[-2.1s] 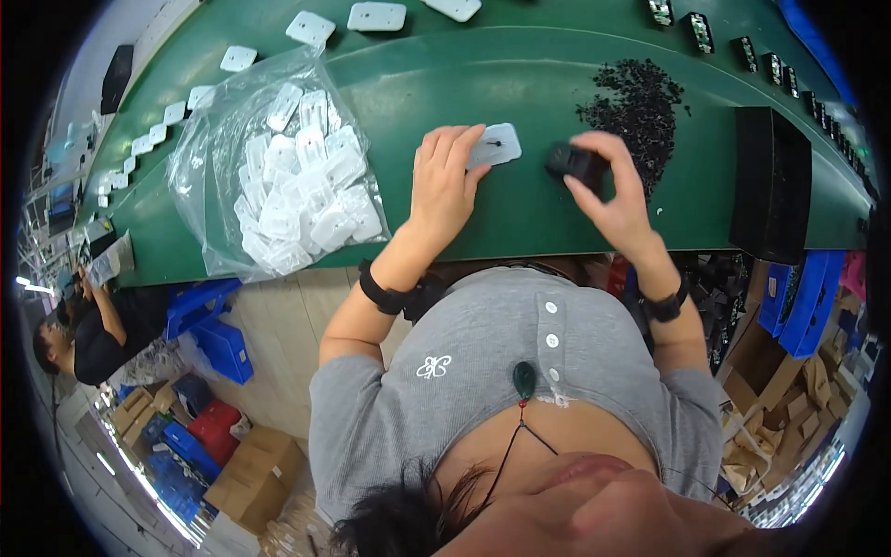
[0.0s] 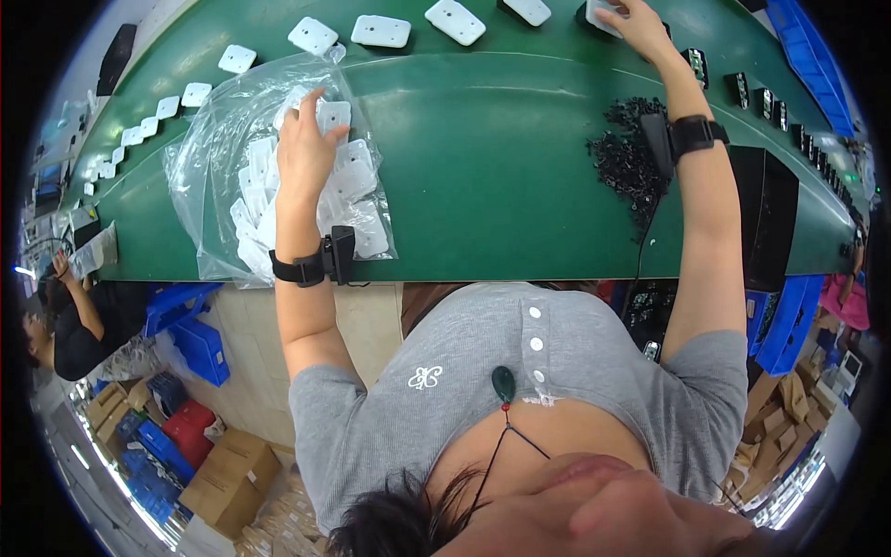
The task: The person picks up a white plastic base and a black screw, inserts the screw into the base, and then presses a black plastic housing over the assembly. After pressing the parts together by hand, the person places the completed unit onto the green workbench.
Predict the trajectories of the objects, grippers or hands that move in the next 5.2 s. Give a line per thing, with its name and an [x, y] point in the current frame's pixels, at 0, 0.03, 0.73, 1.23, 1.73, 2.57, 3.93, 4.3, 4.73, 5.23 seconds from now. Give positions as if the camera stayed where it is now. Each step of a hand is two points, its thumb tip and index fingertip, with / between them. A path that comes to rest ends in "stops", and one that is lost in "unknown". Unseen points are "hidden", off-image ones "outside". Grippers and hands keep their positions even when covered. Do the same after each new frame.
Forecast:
black plastic housing: [586, 18] [577, 16] [565, 27] stops
white plastic base: [333, 118] [328, 123] [450, 176] [512, 193] [527, 195] [528, 194] [493, 179] [494, 166] [507, 192] [514, 179]
black plastic housing: [664, 61] [664, 61] [664, 61] [664, 61] [664, 61] [664, 61] [634, 25] [576, 146] [558, 207] [502, 198]
small black screw: hidden hidden hidden [563, 157] [533, 183] [521, 190] [490, 172] [492, 159] [515, 183] hidden
left hand: [337, 130]/[312, 99] [335, 133]/[309, 101] [453, 164]/[445, 153] [519, 186]/[519, 168] [526, 192]/[529, 178] [508, 194]/[512, 180] [484, 152]/[481, 138] [494, 193]/[480, 143] [482, 191]/[502, 159] [463, 196]/[492, 171]
right hand: [603, 12]/[602, 2] [595, 13]/[601, 2] [600, 140]/[605, 138] [568, 160]/[563, 154] [538, 191]/[534, 182] [535, 200]/[542, 196] [623, 16]/outside [570, 148]/[581, 114] [567, 211]/[567, 181] [524, 200]/[508, 173]

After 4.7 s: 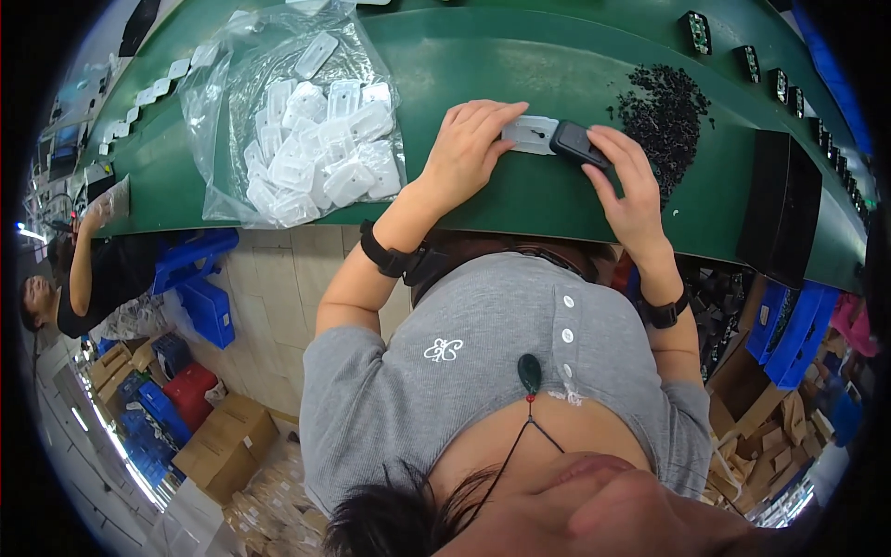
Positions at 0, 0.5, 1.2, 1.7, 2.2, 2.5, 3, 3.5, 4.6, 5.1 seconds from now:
white plastic base: [529, 135] [540, 122] [555, 104] [646, 7] outside outside stops
black plastic housing: [581, 145] [529, 134] [537, 88] [595, 27] outside outside stops
white plastic base: [316, 54] [316, 54] [316, 54] [327, 50] [326, 53] [381, 65] [548, 131] [559, 127] [555, 138] [508, 120]
small black screw: hidden hidden hidden hidden hidden hidden [590, 116] [567, 136] [550, 143] [501, 111]
left hand: [504, 140]/[525, 107] [483, 143]/[515, 118] [532, 124]/[521, 105] [330, 59]/[320, 35] [335, 57]/[317, 40] [363, 68]/[355, 60] [537, 129]/[550, 120] [552, 137]/[560, 127] [539, 141]/[537, 137] [487, 95]/[488, 95]
right hand: [591, 166]/[592, 132] [546, 152]/[531, 120] [551, 112]/[556, 70] outside outside [624, 91]/[635, 85] [597, 117]/[599, 116] [574, 141]/[577, 128] [564, 134]/[587, 133] [611, 33]/[631, 24]

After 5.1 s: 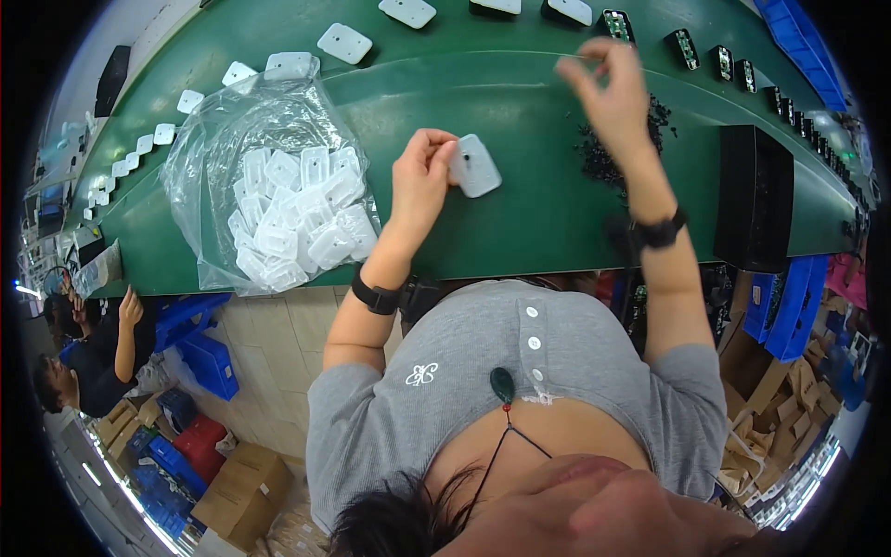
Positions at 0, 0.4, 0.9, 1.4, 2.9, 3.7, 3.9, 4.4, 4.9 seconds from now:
white plastic base: [473, 166] [467, 167] [479, 178] hidden hidden hidden hidden [565, 68] [612, 4]
black plastic housing: [617, 28] [596, 37] [540, 197] [472, 180] [469, 181] [473, 175] [482, 167] [549, 45] hidden
small black screw: [466, 157] [464, 162] [487, 170] hidden hidden hidden hidden hidden hidden
left hand: [451, 143]/[452, 143] [475, 163]/[453, 136] [465, 185]/[481, 152] [438, 189]/[465, 160] [440, 184]/[471, 155] [454, 199]/[469, 164] [476, 182]/[471, 146] [377, 147]/[355, 127] [327, 151]/[309, 134]
right hand: [564, 63]/[584, 50] [583, 41]/[589, 17] [559, 207]/[554, 177] [498, 184]/[480, 157] [509, 175]/[488, 153] [506, 181]/[480, 159] [507, 164]/[502, 134] [579, 60]/[574, 34] outside

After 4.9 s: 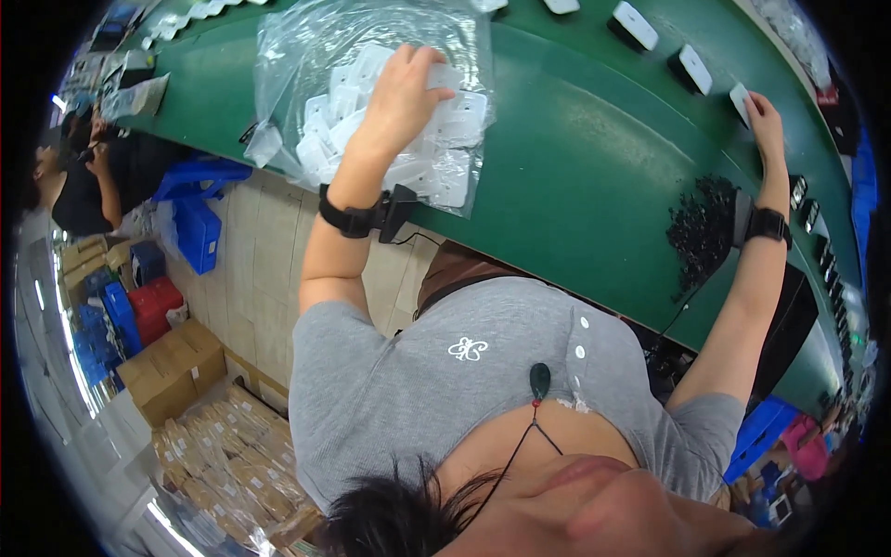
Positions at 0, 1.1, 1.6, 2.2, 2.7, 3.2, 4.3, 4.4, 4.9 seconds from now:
white plastic base: [441, 79] [625, 220] [627, 223] [629, 218] [634, 226] [580, 176] [573, 195] [571, 195] [636, 169]
black plastic housing: [770, 171] [770, 171] [770, 171] [770, 171] [770, 171] hidden [601, 209] [600, 207] [601, 198]
small black screw: hidden [650, 194] [614, 208] [610, 209] [609, 214] [564, 164] hidden hidden hidden
left hand: [448, 89]/[439, 63] [604, 208]/[616, 198] [609, 211]/[619, 198] [604, 208]/[601, 206] [602, 207]/[601, 209] [566, 143]/[563, 144] [550, 180]/[588, 164] [549, 181]/[588, 167] [550, 196]/[586, 177]
right hand: [744, 93]/[744, 89] [664, 197]/[659, 194] [622, 218]/[627, 216] [608, 213]/[617, 223] [622, 215]/[642, 217] [719, 132]/[743, 132] [606, 216]/[613, 184] [604, 214]/[610, 181] [602, 214]/[606, 178]

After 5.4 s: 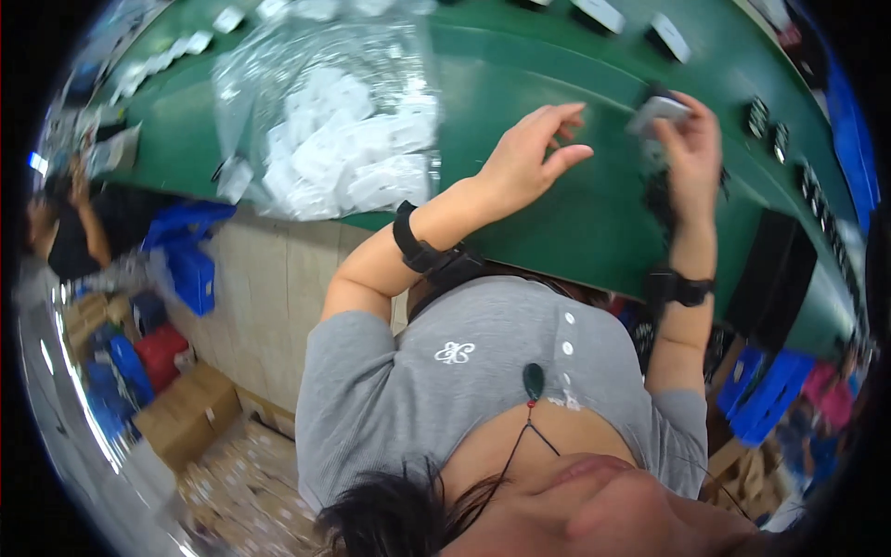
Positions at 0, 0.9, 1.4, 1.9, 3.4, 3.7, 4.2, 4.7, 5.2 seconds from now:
white plastic base: [657, 117] [721, 80] [708, 79] stops
black plastic housing: [654, 95] [710, 85] [692, 80] stops
white plastic base: [234, 178] [245, 145] [162, 175] [550, 179] [595, 197] [594, 171] [594, 178] [522, 187] [521, 153]
black plastic housing: [220, 173] [235, 138] [178, 171] [574, 167] [581, 172] [581, 172] [581, 172] [581, 172] [597, 176]
small black screw: hidden hidden hidden hidden [612, 184] [597, 178] [590, 195] [520, 183] [523, 145]
left hand: [575, 147]/[574, 111] [253, 127]/[222, 137] [165, 170]/[177, 158] [575, 188]/[573, 142] [595, 187]/[614, 177] [582, 179]/[585, 160] [582, 197]/[580, 195] [495, 167]/[504, 163] [531, 151]/[513, 112]
right hand: [662, 119]/[673, 91] [717, 97]/[718, 82] [697, 142]/[697, 129] [660, 176]/[671, 163] [615, 190]/[619, 182] [609, 191]/[617, 189] [591, 200]/[604, 198] [548, 205]/[573, 187] [591, 194]/[610, 166]

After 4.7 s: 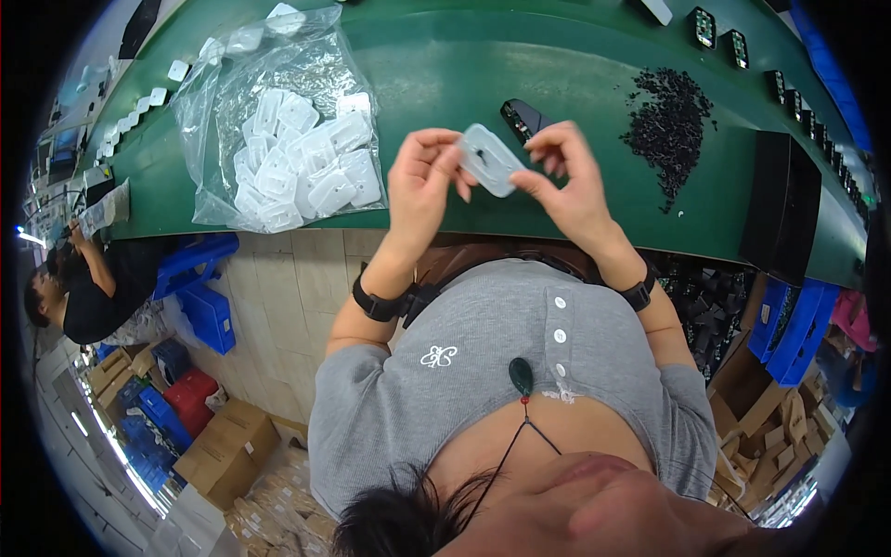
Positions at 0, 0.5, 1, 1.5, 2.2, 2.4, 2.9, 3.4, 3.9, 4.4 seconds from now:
white plastic base: [490, 159] [481, 126] [500, 131] [507, 123] [517, 110] [519, 107] outside outside hidden hidden
black plastic housing: [523, 120] [548, 121] [540, 116] [486, 139] [484, 119] [474, 87] outside outside hidden hidden
white plastic base: hidden hidden hidden hidden hidden hidden [261, 139] [246, 145] [434, 110] [545, 142]
small black screw: [482, 153] [480, 117] [507, 129] hidden hidden hidden hidden hidden hidden hidden
left hand: [453, 144]/[461, 138] [489, 121]/[461, 88] [478, 140]/[489, 103] [459, 146]/[489, 119] [506, 140]/[487, 107] [500, 123]/[498, 114] [265, 126]/[244, 128] [249, 139]/[234, 139] [422, 121]/[420, 91] [535, 147]/[541, 124]
right hand: [514, 167]/[536, 143] [560, 147]/[570, 114] [568, 136]/[560, 104] [529, 145]/[504, 120] [526, 132]/[516, 82] [527, 109]/[528, 70] outside outside [647, 30]/[648, 15] [633, 102]/[640, 102]

